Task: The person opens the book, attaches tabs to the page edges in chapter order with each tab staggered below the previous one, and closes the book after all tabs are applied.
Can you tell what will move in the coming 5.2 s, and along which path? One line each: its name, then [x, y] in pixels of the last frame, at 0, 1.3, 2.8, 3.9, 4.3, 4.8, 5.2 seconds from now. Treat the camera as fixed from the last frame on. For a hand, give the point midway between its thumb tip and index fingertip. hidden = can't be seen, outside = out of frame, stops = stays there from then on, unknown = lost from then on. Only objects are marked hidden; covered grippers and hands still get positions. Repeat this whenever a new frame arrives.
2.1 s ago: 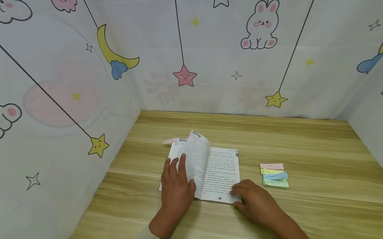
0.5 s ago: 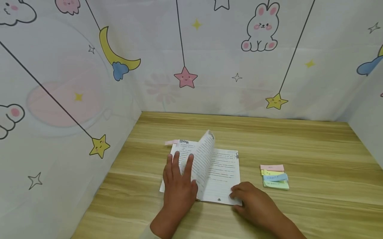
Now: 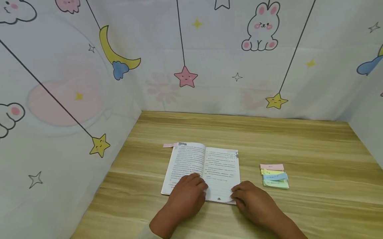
left hand: [202, 190] [194, 183] [203, 192] stops
right hand: [230, 198] [226, 199] [278, 169] [283, 181] [277, 182] stops

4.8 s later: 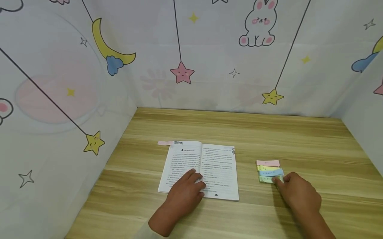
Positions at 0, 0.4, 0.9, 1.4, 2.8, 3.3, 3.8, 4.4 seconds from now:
green sticky tab: [269, 179] [269, 179] [269, 179] [270, 179] [271, 180] [271, 179] [270, 179] [260, 163]
right hand: [274, 177] [274, 177] [273, 179] [275, 177] [273, 175] [272, 173] [271, 174] [255, 156]

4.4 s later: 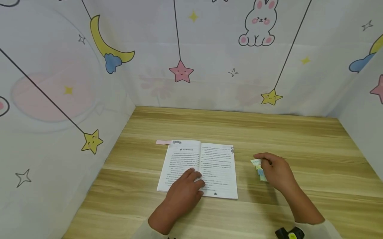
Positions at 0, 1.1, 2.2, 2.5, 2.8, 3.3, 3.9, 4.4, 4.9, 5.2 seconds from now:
green sticky tab: [259, 162] [237, 150] [237, 150] [237, 149] [237, 149] [238, 150] [236, 151] [242, 151] [242, 151] [236, 139]
right hand: [254, 155] [231, 149] [230, 150] [230, 150] [230, 151] [229, 151] [234, 144] [243, 160] [236, 193] [229, 197]

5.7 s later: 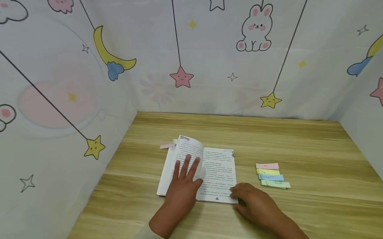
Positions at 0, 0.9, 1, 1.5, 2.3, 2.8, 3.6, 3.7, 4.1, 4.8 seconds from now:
green sticky tab: [175, 141] [170, 145] [170, 146] [162, 151] stops
left hand: [193, 182] [184, 176] [182, 175] [180, 176] [206, 197] [205, 196] [202, 173] [197, 169] [190, 175] [203, 195]
right hand: [228, 200] [228, 199] [228, 199] [228, 199] [228, 193] [228, 191] [229, 191] [229, 192] [230, 195] [232, 197]

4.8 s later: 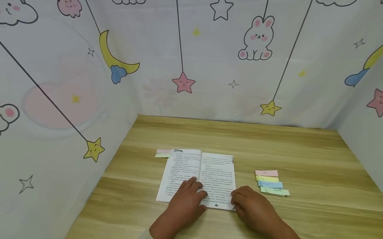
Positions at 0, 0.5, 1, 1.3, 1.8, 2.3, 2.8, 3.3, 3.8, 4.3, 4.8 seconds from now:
left hand: [202, 201] [204, 200] [192, 174] [189, 179] [202, 200] [200, 195] [195, 175] [193, 190] [201, 201] [194, 177] [193, 188]
right hand: [231, 203] [224, 196] [224, 204] [225, 206] [226, 202] [226, 193] [228, 201] [227, 203] [228, 202] [226, 194] [227, 200]

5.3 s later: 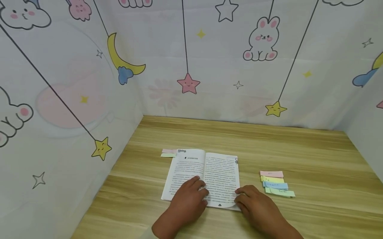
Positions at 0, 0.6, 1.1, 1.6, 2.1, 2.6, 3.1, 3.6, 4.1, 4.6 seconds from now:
right hand: [233, 202] [233, 205] [258, 185] [279, 182] [276, 184] [272, 180] stops

